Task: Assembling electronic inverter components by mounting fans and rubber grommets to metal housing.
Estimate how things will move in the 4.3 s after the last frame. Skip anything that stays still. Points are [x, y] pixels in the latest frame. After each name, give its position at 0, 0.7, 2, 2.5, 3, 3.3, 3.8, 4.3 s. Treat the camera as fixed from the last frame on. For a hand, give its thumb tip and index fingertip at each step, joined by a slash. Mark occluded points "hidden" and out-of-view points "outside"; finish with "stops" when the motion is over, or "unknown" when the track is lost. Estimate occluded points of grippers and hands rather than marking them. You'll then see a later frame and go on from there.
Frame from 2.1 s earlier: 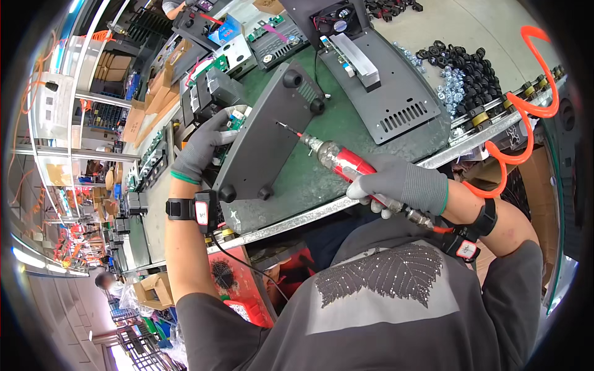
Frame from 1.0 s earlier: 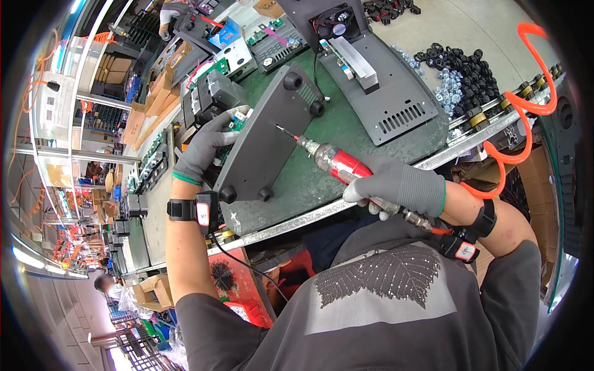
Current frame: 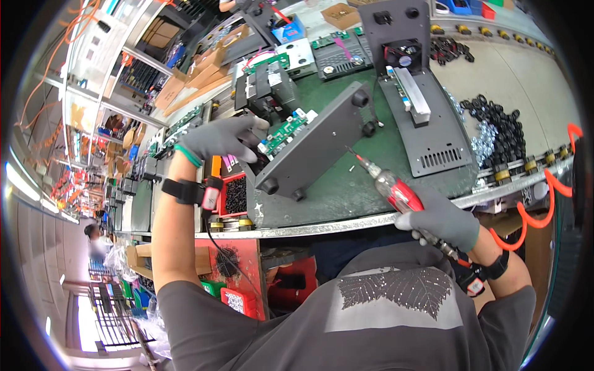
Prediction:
red pneumatic screwdriver: [403, 198] [404, 201] [396, 203] [405, 207] [400, 209] [402, 209] [404, 205] [412, 202]
left hand: [251, 159]/[266, 127] [235, 114]/[227, 103] [352, 165]/[354, 144] [331, 154]/[334, 142] [324, 155]/[325, 143] [324, 156]/[326, 144] [329, 151]/[330, 140] [296, 154]/[281, 142]
right hand: [400, 223]/[401, 209] [402, 226]/[399, 205] [399, 234]/[399, 218] [403, 235]/[400, 213] [405, 233]/[400, 226] [405, 237]/[399, 223] [406, 231]/[399, 215] [414, 231]/[406, 214]

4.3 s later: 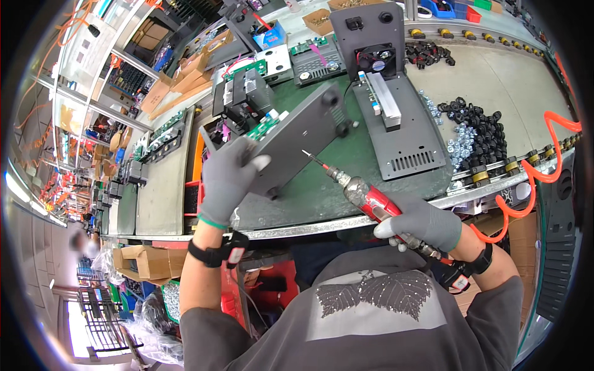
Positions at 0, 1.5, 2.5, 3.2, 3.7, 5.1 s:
red pneumatic screwdriver: [379, 205] [339, 213] [522, 231] [513, 207] stops
gray metal housing with fan and circuit board: [290, 144] [297, 134] [270, 149] [302, 142] [306, 140] [322, 116]
white glue bottle: [521, 191] [521, 191] [521, 191] [521, 191] hidden [443, 44]
left hand: [267, 159]/[253, 147] [259, 136]/[256, 134] [249, 132]/[266, 102] [264, 172]/[281, 164] [280, 158]/[295, 146] [275, 145]/[252, 128]
right hand: [380, 233]/[375, 216] [338, 240]/[344, 227] [515, 236]/[531, 238] [499, 241]/[506, 242] [515, 189]/[518, 186] [451, 63]/[448, 41]

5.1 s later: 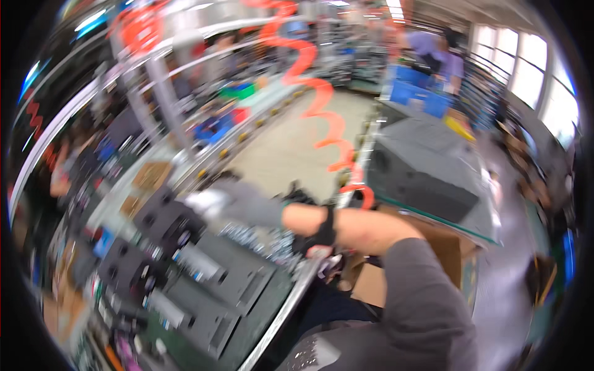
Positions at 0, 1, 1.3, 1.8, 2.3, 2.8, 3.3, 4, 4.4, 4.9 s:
green work pallet: [186, 311] [186, 311] [186, 311] [186, 311] [186, 311] [186, 311] [187, 325] [251, 243] [268, 214] [292, 161]
white glue bottle: [204, 201] [181, 182] [181, 182] [186, 179] [136, 235] [147, 215] [251, 216] [352, 210] [346, 212] [346, 212]
left hand: [163, 342]/[140, 337] outside outside outside outside [181, 370]/outside [184, 369]/outside [223, 325]/[222, 320] [261, 276]/[263, 267] [132, 339]/[134, 342]
right hand: [215, 214]/[207, 194] [176, 190]/[183, 181] [176, 189]/[184, 179] [176, 187]/[183, 180] [130, 244]/[138, 234] [148, 229]/[144, 217] unknown

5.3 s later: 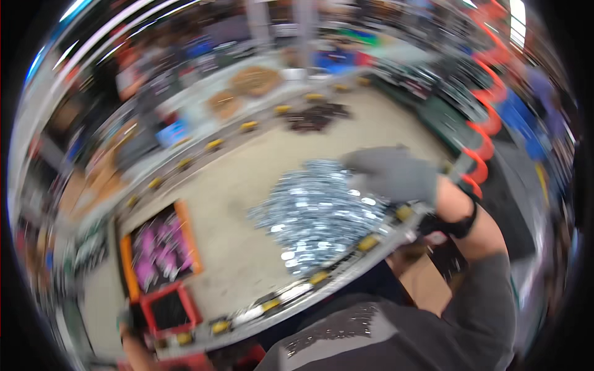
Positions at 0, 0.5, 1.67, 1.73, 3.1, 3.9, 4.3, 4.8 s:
beige work pallet: [97, 297] [99, 300] [217, 259] [227, 252] [252, 244] stops
pink-sleeved metal connector strip: hidden hidden hidden hidden hidden hidden [98, 244] [231, 185]
left hand: [132, 295]/[130, 294] [126, 296]/[133, 306] [312, 242]/[298, 238] [331, 243]/[314, 234] [121, 270]/[128, 277] [144, 281]/[141, 285] [105, 248]/[105, 249] [221, 188]/[223, 177]
right hand: [366, 189]/[358, 173] [339, 339]/[320, 324] [400, 348]/[371, 325] [414, 332]/[385, 301] [334, 157]/[327, 154] [324, 198]/[309, 194] [311, 219]/[294, 212] [305, 165]/[297, 158]

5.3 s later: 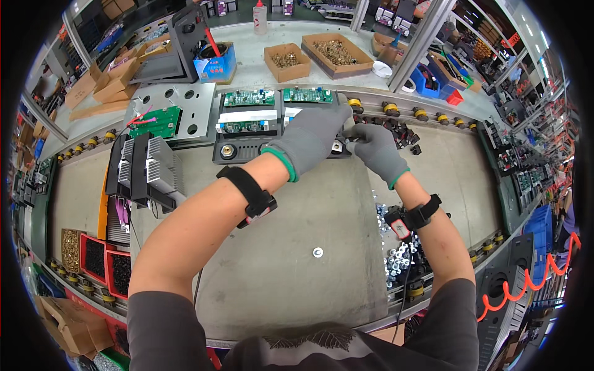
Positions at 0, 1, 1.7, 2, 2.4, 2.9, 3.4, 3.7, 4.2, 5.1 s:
pink-sleeved metal connector strip: hidden hidden hidden hidden [262, 177] [245, 154] hidden hidden hidden [260, 136]
silver flange nut: [317, 252] [317, 252] [317, 252] [317, 252] [312, 252] [298, 160] [271, 139] hidden hidden hidden
left hand: [333, 133]/[343, 114] [343, 130]/[346, 112] [346, 127]/[348, 108] [336, 128]/[339, 111] [250, 193]/[242, 188] [237, 149]/[233, 143] [259, 134]/[259, 129] [257, 131]/[259, 125] [258, 129]/[260, 123] [260, 127]/[259, 120]
right hand: [351, 145]/[347, 135] [352, 142]/[348, 133] [349, 153]/[356, 143] [344, 168]/[354, 166] [320, 262]/[310, 248] [304, 164]/[312, 154] [279, 142]/[273, 136] [280, 144]/[274, 139] [281, 146]/[280, 139] [279, 159]/[284, 148]

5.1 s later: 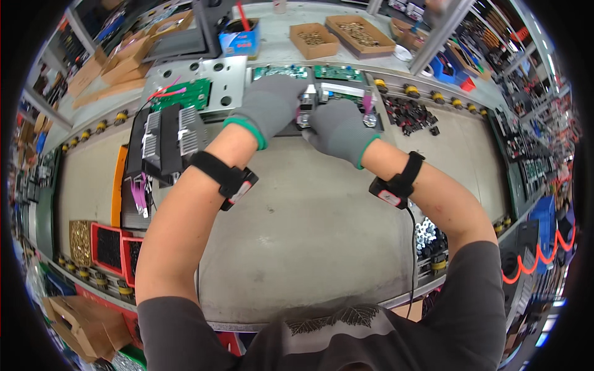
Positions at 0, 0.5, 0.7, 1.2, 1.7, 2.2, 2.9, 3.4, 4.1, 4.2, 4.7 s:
bent gray metal housing panel: hidden hidden hidden hidden [505, 324] [460, 334] [213, 281] [287, 250] [280, 256] stops
bent gray metal housing panel: hidden hidden hidden hidden [529, 307] [511, 309] [401, 300] [359, 248] [351, 251] stops
left hand: [298, 101]/[295, 95] [246, 76]/[247, 55] [278, 74]/[286, 51] [368, 172]/[385, 145] [377, 235]/[385, 206] [506, 180]/[451, 151] [157, 333]/[160, 313] [264, 313]/[248, 302] outside outside outside
right hand: [313, 134]/[318, 123] [523, 283]/[529, 271] [529, 310]/[528, 310] [517, 304]/[512, 310] [518, 321]/[515, 322] unknown

